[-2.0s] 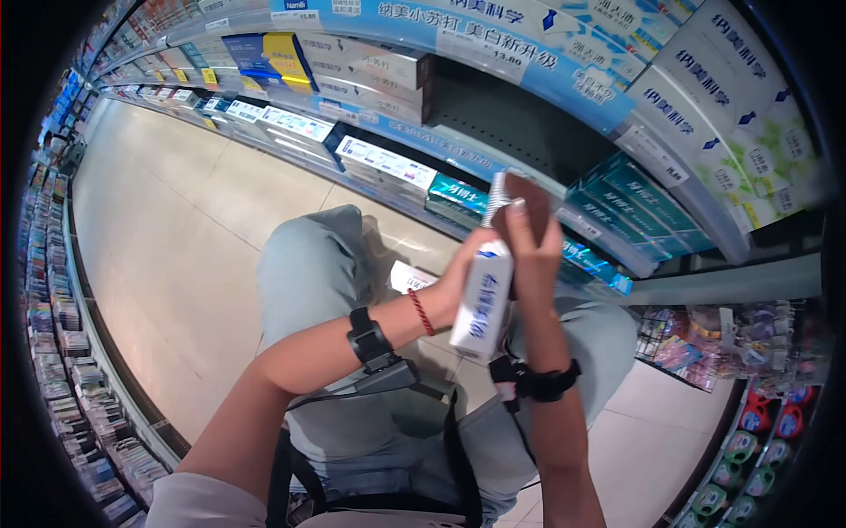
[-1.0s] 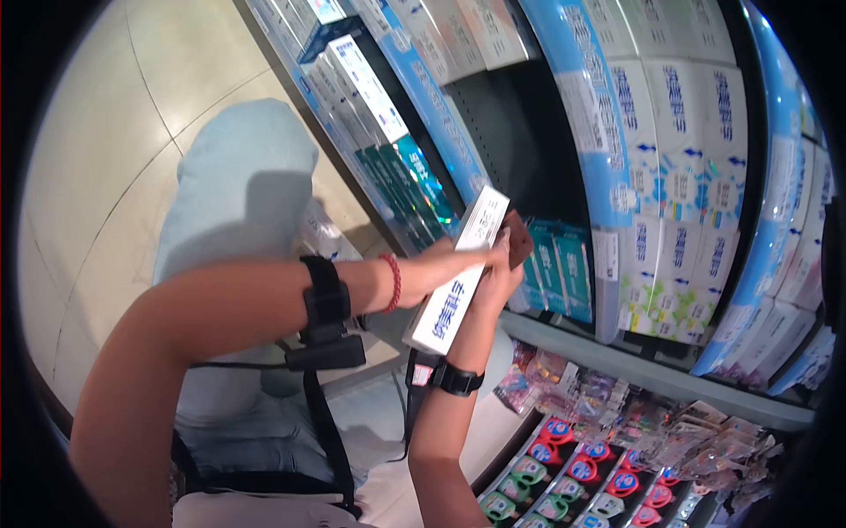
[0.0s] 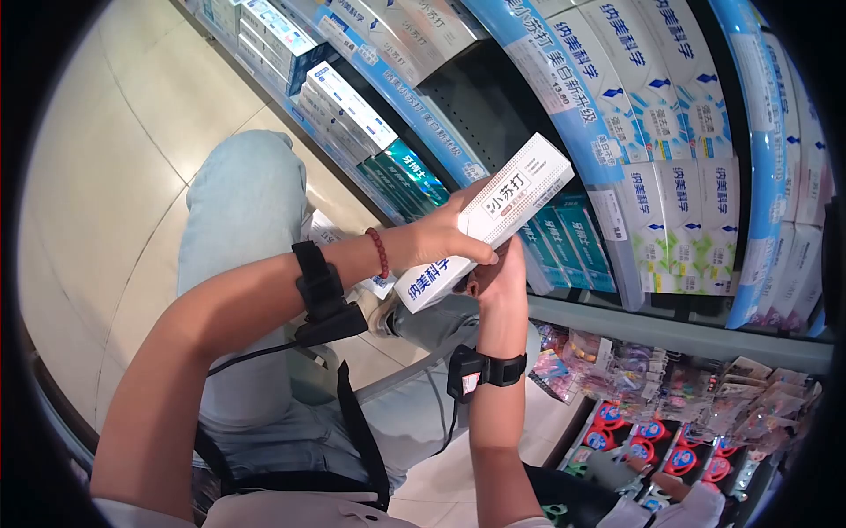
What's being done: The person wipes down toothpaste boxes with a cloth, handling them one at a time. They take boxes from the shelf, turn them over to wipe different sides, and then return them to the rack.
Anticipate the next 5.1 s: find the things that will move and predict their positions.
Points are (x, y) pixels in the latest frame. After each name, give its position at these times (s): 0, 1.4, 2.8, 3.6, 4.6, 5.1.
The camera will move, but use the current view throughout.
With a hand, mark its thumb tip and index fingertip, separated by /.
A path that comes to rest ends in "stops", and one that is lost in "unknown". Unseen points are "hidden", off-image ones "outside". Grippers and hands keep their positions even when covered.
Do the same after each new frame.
brown cloth: (473, 281) (512, 264) (539, 278) (470, 272) (517, 291) (513, 289)
white toothpaste box with brown ends: (485, 222) (481, 144) (473, 143) stops
white toothpaste box with brown ends: (330, 238) (330, 238) (444, 205) (434, 194) (515, 156) (516, 148)
left hand: (488, 255)/(505, 199) (484, 181)/(512, 152) (482, 195)/(475, 200) (440, 158)/(428, 160) (487, 177)/(526, 149) (481, 159)/(519, 141)
right hand: (503, 216)/(478, 202) (543, 258)/(539, 252) (562, 263)/(548, 244) (451, 265)/(472, 226) (544, 261)/(532, 264) (540, 258)/(532, 257)

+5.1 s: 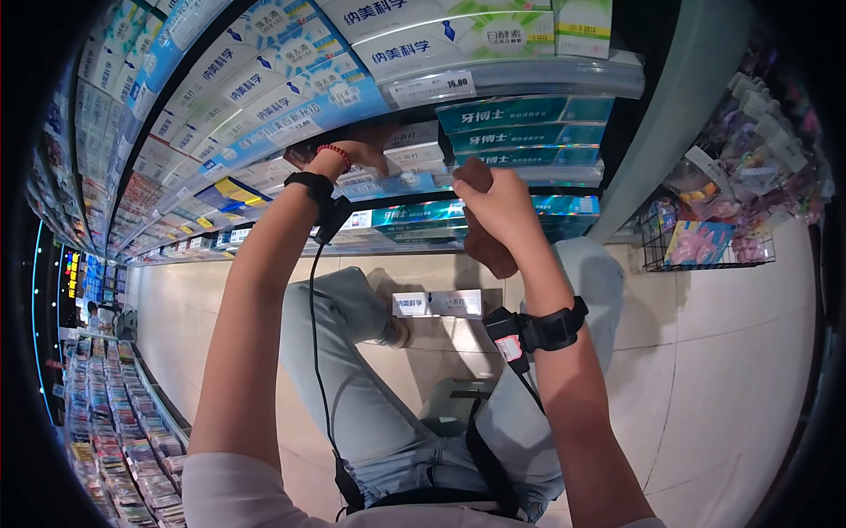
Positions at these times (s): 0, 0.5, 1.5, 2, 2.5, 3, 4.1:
brown cloth: (482, 227) (483, 228) (495, 205) (492, 200) stops
white toothpaste box with brown ends: (438, 304) (438, 304) (433, 283) (373, 153) (369, 129) (377, 132) (387, 128)
left hand: (383, 176)/(399, 129) (386, 177)/(398, 127) (427, 303)/(424, 276) (365, 169)/(367, 136) (360, 145)/(370, 122) (389, 139)/(378, 111) (395, 123)/(386, 102)
right hand: (458, 184)/(474, 185) (453, 186)/(471, 190) (483, 161)/(496, 168) (486, 150)/(496, 154) (477, 152)/(486, 155) (476, 155)/(483, 155) (480, 155)/(480, 156)

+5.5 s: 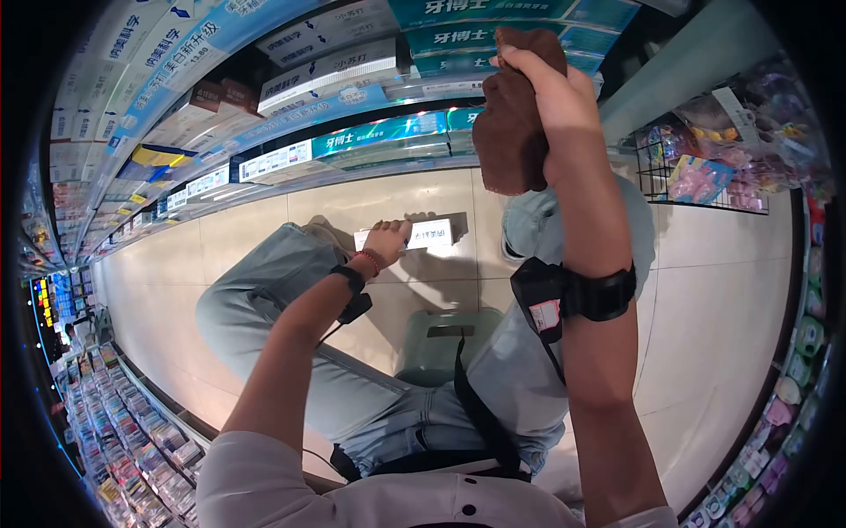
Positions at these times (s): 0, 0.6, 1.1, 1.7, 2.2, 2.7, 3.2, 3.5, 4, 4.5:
brown cloth: (513, 119) (457, 150) (359, 222) (462, 124) (498, 108) (500, 108) (509, 109) (507, 117) (485, 123) (479, 126)
white toothpaste box with brown ends: (403, 236) (335, 237) (271, 218) (275, 127) (322, 52) (317, 40) (307, 36) stops
white toothpaste box with brown ends: hidden (406, 239) (406, 239) (406, 239) (406, 239) (406, 239) (406, 239) (405, 237) (396, 226) (318, 101)
left hand: (402, 253)/(406, 223) (334, 222)/(358, 214) (268, 195)/(283, 181) (297, 161)/(266, 110) (313, 98)/(337, 31) (311, 76)/(323, 19) (336, 123)/(341, 106) (403, 245)/(406, 218) (399, 244)/(381, 217) (316, 61)/(337, 61)
right hand: (508, 54)/(501, 59) (418, 114)/(416, 108) (318, 218)/(328, 182) (467, 39)/(454, 49) (534, 22)/(513, 28) (531, 24)/(508, 31) (539, 26)/(513, 38) (532, 36)/(508, 45) (483, 48)/(479, 57) (481, 47)/(472, 51)

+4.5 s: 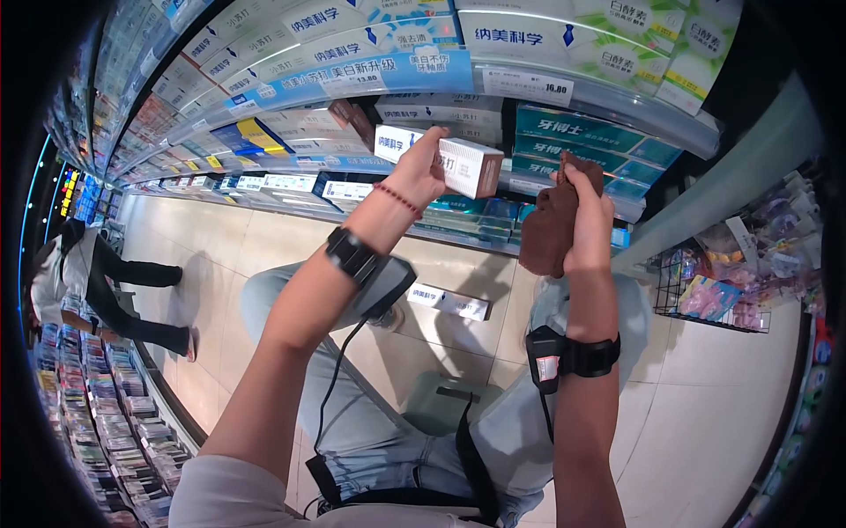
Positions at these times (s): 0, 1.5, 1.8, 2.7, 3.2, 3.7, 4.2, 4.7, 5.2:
brown cloth: (553, 222) (579, 238) (559, 220) (546, 216) (586, 233) (579, 233) (548, 234) (379, 255) (418, 234)
white toothpaste box with brown ends: (447, 302) (447, 302) (440, 278) (441, 126) (456, 130) (466, 133) stops
white toothpaste box with brown ends: hidden hidden hidden (440, 289) (440, 289) (447, 301) (423, 270) (372, 281) (393, 277)
left hand: (447, 129)/(459, 135) (439, 312)/(441, 287) (451, 297)/(454, 287) (434, 141)/(442, 102) (455, 267)/(462, 261) (446, 302)/(451, 293) (426, 291)/(443, 259) (377, 239)/(414, 238) (396, 255)/(431, 262)
right hand: (570, 166)/(562, 166) (598, 182)/(592, 179) (570, 172)/(566, 171) (560, 159)/(555, 157) (600, 180)/(595, 176) (590, 185)/(587, 184) (553, 187)/(550, 183) (378, 270)/(370, 238) (411, 241)/(417, 218)

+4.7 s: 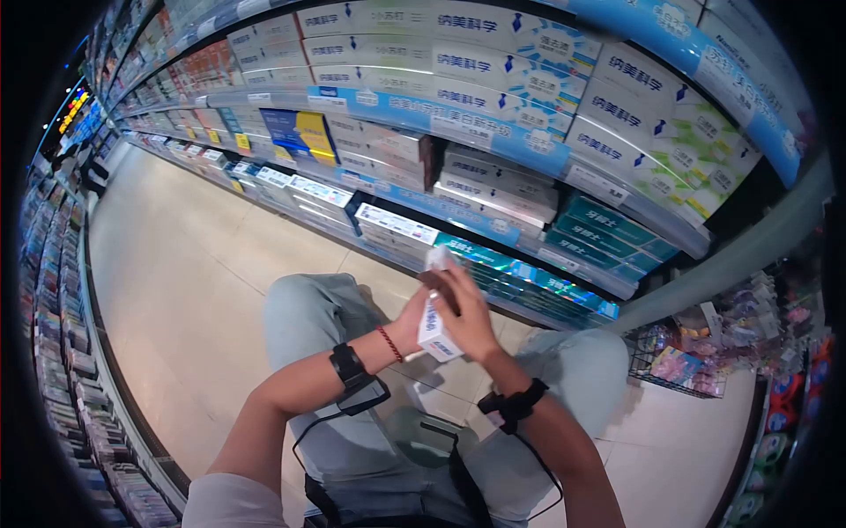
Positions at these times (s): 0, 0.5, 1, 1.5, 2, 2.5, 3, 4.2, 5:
brown cloth: (442, 288) (475, 278) (561, 289) (568, 288) (570, 288) (563, 286) (563, 286) (557, 279) (476, 262)
white toothpaste box with brown ends: (440, 310) (454, 311) (502, 220) (531, 180) (515, 183) (522, 183) (516, 182) (488, 178) (488, 178)
green plastic stool: (430, 438) (430, 438) (430, 438) (430, 438) (430, 438) (430, 438) (430, 438) (430, 438) (401, 400)
left hand: (432, 273)/(466, 280) (447, 292)/(469, 304) (488, 248)/(493, 196) (526, 196)/(521, 164) (503, 198)/(501, 163) (515, 207)/(517, 172) (516, 208)/(518, 177) (471, 356)/(476, 339) (420, 412)/(419, 412)
right hand: (437, 301)/(436, 271) (470, 282)/(476, 264) (584, 248)/(572, 246) (590, 247)/(574, 243) (590, 249)/(576, 242) (583, 246)/(570, 241) (583, 246)/(570, 239) (578, 243)/(561, 238) (485, 231)/(470, 238)

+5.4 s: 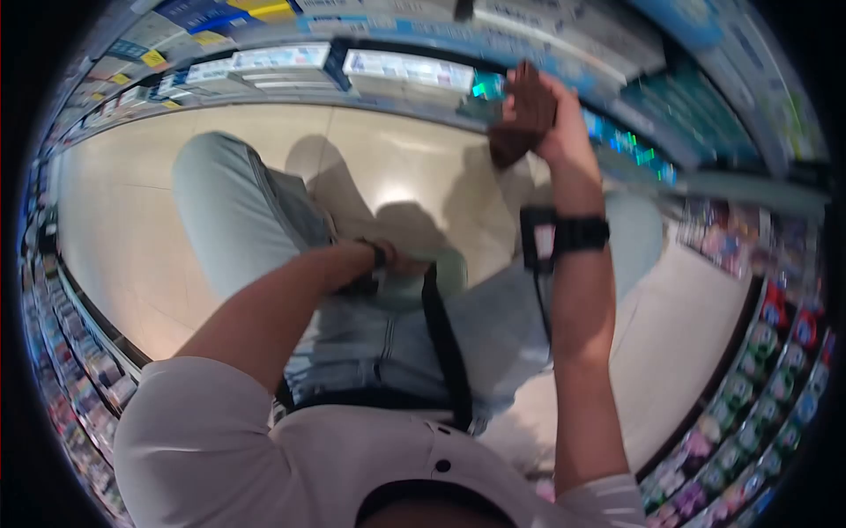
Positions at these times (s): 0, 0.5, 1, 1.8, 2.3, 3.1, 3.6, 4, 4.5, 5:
brown cloth: (522, 114) (593, 141) (596, 140) (475, 95) (506, 9) outside (523, 31) (526, 22) (544, 12) (535, 22)
large white and blue toothpaste box: outside outside outside outside outside outside (373, 0) (330, 43) (358, 40) (371, 41)
left hand: (433, 275)/(436, 265) (453, 268)/(461, 263) (364, 261)/(367, 250) outside outside outside (393, 31)/outside (342, 76)/(354, 25) (364, 80)/(381, 33) (377, 54)/(405, 28)
right hand: (543, 75)/(520, 70) (623, 114)/(603, 101) (622, 116)/(605, 102) (480, 46)/(434, 64) outside outside (480, 35)/(496, 1) (502, 39)/outside (525, 18)/outside outside

